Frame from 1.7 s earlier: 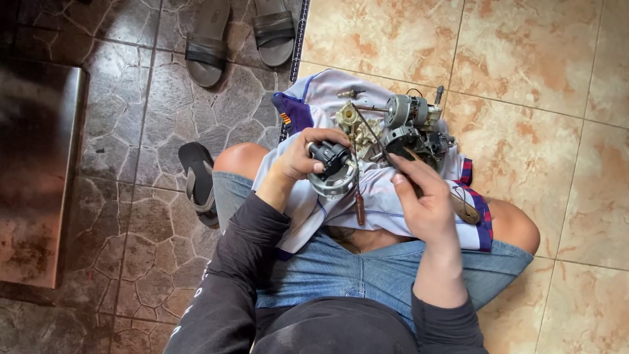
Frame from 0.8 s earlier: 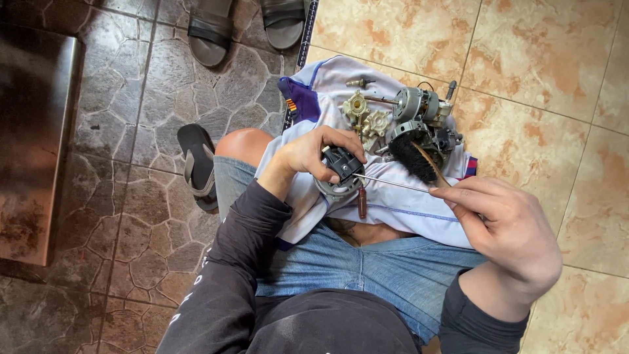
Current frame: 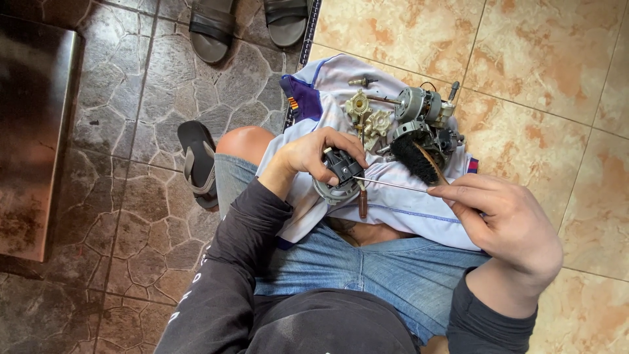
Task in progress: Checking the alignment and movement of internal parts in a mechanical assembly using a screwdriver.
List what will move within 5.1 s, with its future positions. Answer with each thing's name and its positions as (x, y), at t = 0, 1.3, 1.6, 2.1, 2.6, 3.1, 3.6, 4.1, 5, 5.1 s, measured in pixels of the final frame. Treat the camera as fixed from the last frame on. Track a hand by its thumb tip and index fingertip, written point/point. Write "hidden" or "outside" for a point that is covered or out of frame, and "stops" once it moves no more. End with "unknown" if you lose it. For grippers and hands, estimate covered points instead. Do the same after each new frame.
gray motor end housing with black gearbox: (340, 176) (345, 169) (345, 171) (343, 170) (340, 170) (347, 163) (343, 160) (346, 160) (349, 149) (349, 149)
long screwdriver with red and black handle: (408, 188) (403, 191) (404, 193) (401, 191) (401, 189) (405, 184) (405, 183) (411, 184) (396, 111) (402, 108)
left hand: (333, 187)/(361, 167) (341, 177)/(367, 153) (344, 178)/(370, 157) (338, 173)/(368, 153) (334, 162)/(366, 150) (349, 160)/(370, 148) (341, 158)/(353, 141) (346, 158)/(355, 141) (353, 142)/(354, 124) (354, 142)/(355, 125)
right hand: (455, 208)/(435, 193) (431, 214)/(420, 196) (434, 207)/(415, 200) (431, 206)/(415, 200) (430, 201)/(415, 196) (432, 197)/(416, 191) (431, 203)/(421, 192) (440, 206)/(433, 196) (373, 147)/(389, 160) (375, 147)/(390, 159)

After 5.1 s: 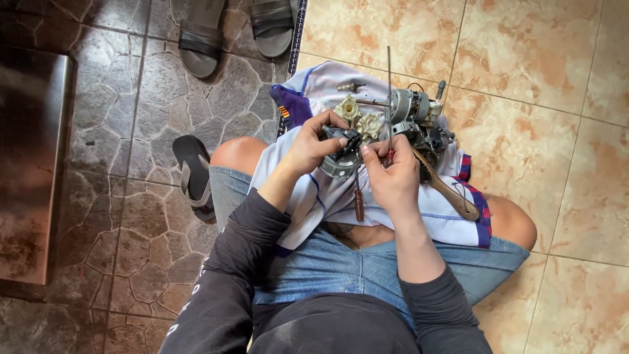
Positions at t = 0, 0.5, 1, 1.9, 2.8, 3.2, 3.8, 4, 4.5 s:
gray motor end housing with black gearbox: (341, 152) (341, 150) (347, 151) (349, 150) (353, 158) (353, 153) (356, 157) (353, 160) (356, 163)
long screwdriver with red and black handle: (390, 110) (390, 105) (398, 109) (400, 132) (423, 97) (421, 118) (409, 92) (402, 92) (407, 108)
left hand: (345, 146)/(345, 129) (350, 134)/(348, 128) (356, 143)/(352, 128) (344, 141)/(345, 129) (351, 158)/(356, 132) (356, 164)/(361, 127) (353, 160)/(361, 137) (352, 156)/(360, 139) (349, 159)/(366, 142)
right hand: (366, 150)/(381, 160) (360, 146)/(379, 152) (358, 153)/(381, 156) (353, 154)/(380, 163) (363, 155)/(396, 149) (362, 159)/(391, 160) (365, 154)/(389, 144) (359, 157)/(382, 146) (359, 159)/(385, 152)

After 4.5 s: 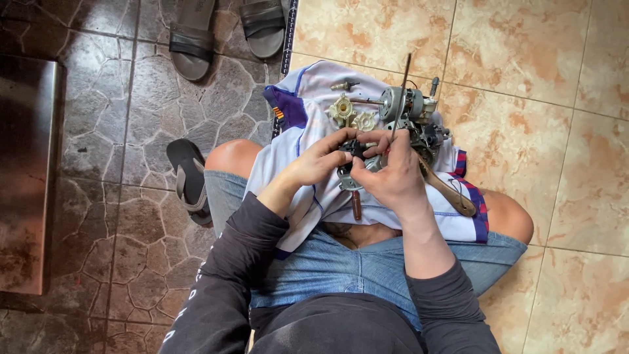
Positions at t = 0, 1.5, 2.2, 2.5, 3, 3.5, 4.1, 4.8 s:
gray motor end housing with black gearbox: (352, 162) (351, 159) (353, 153) (351, 146) (345, 152) (345, 153) (347, 131) (325, 110)
long screwdriver with red and black handle: (401, 106) (419, 119) (437, 129) (435, 104) (424, 159) (400, 181) (415, 168) (409, 139)
left hand: (344, 158)/(361, 141) (328, 161)/(358, 132) (327, 165)/(352, 131) (336, 169)/(351, 120) (326, 176)/(346, 125) (322, 175)/(349, 127) (338, 145)/(337, 110) (339, 129)/(318, 104)
right hand: (354, 159)/(380, 151) (344, 166)/(373, 158) (347, 167)/(387, 146) (351, 160)/(392, 141) (439, 183)/(432, 159) (438, 199)/(429, 183) (436, 187)/(434, 172) (412, 144)/(404, 153)

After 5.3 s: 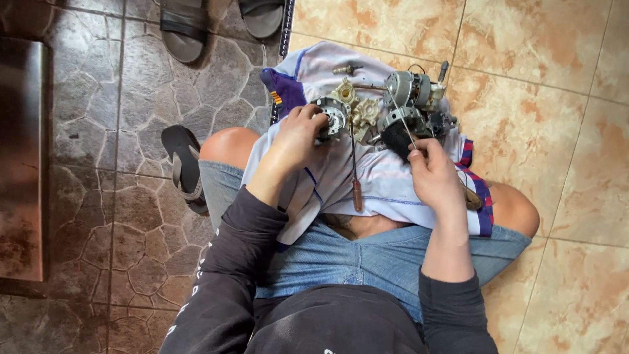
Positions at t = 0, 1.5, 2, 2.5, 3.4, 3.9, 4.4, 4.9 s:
gray motor end housing with black gearbox: (329, 118) (326, 120) (326, 115) (326, 114) (326, 116) (329, 109) (332, 148) (339, 149)
long screwdriver with red and black handle: (403, 123) hidden hidden hidden hidden (389, 102) (408, 100) (394, 104)
left hand: (329, 150)/(321, 130) (330, 147)/(323, 135) (330, 137)/(318, 122) (330, 138)/(318, 123) (329, 137)/(318, 123) (324, 106)/(321, 103) (339, 138)/(327, 139) (351, 140)/(355, 120)
right hand: (415, 154)/(411, 151) (360, 128)/(362, 95) (392, 91)/(401, 82) (364, 125)/(368, 129) (359, 127)/(358, 128) (357, 128)/(357, 132) (378, 128)/(374, 124) (367, 137)/(365, 135)

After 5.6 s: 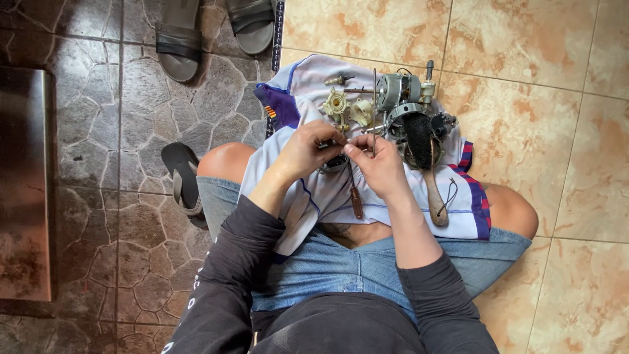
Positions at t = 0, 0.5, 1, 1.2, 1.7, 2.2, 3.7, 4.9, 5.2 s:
long screwdriver with red and black handle: (374, 116) (400, 122) (413, 125) (413, 127) (422, 121) (404, 108) (396, 86) (410, 94) (397, 100)
cream plastic gearbox with round gear: (335, 104) (339, 100) (329, 91) (333, 113) (333, 117) (325, 104) (317, 91) stops
cream plastic gearbox casing: (362, 112) (362, 112) (362, 112) (362, 112) (362, 112) (362, 112) (338, 106) (340, 112) (336, 118)
left hand: (343, 150)/(342, 143) (339, 112)/(333, 88) (328, 101)/(324, 80) (316, 113)/(342, 93) (322, 112)/(341, 89) (337, 120)/(325, 81) (344, 102)/(340, 94) (334, 104)/(341, 93) (333, 119)/(341, 106)
right hand: (349, 149)/(350, 145) (375, 146)/(373, 145) (380, 146)/(382, 143) (375, 148)/(378, 143) (384, 147)/(386, 143) (384, 137)/(389, 134) (369, 117)/(368, 113) (378, 128)/(378, 122) (358, 127)/(369, 114)

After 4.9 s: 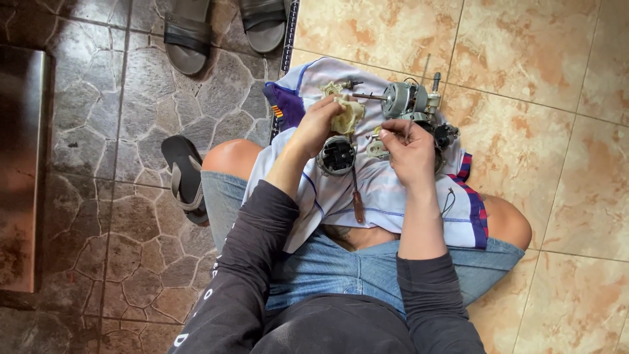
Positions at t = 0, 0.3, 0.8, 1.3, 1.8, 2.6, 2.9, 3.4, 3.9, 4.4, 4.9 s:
long screwdriver with red and black handle: (417, 101) (406, 106) (394, 101) (392, 102) (356, 91) (419, 109) (427, 98) (400, 110) (381, 105) hidden hidden
cream plastic gearbox casing: (347, 116) (345, 121) (347, 125) (331, 113) (330, 112) (333, 116) (335, 119) (333, 125) (340, 123) (335, 114) (340, 115)
small white plastic gear shaft: hidden hidden hidden (360, 112) (357, 116) (389, 114) (372, 123) (363, 133) (363, 128) hidden hidden
left hand: (345, 107)/(351, 97) (345, 120)/(352, 108) (348, 122)/(354, 110) (333, 103)/(339, 96) (331, 94)/(338, 90) (333, 93)/(339, 99) (326, 96)/(353, 102) (329, 100)/(352, 112) (333, 99)/(348, 111) (323, 93)/(334, 97) (331, 97)/(337, 100)
right hand: (384, 133)/(385, 127) (367, 130)/(378, 118) (365, 130)/(377, 114) (379, 120)/(382, 121) (361, 121)/(358, 112) (390, 117)/(391, 110) (374, 128)/(380, 120) (360, 135)/(367, 125) (357, 130)/(363, 120) (374, 136)/(374, 132) (371, 135)/(372, 131)

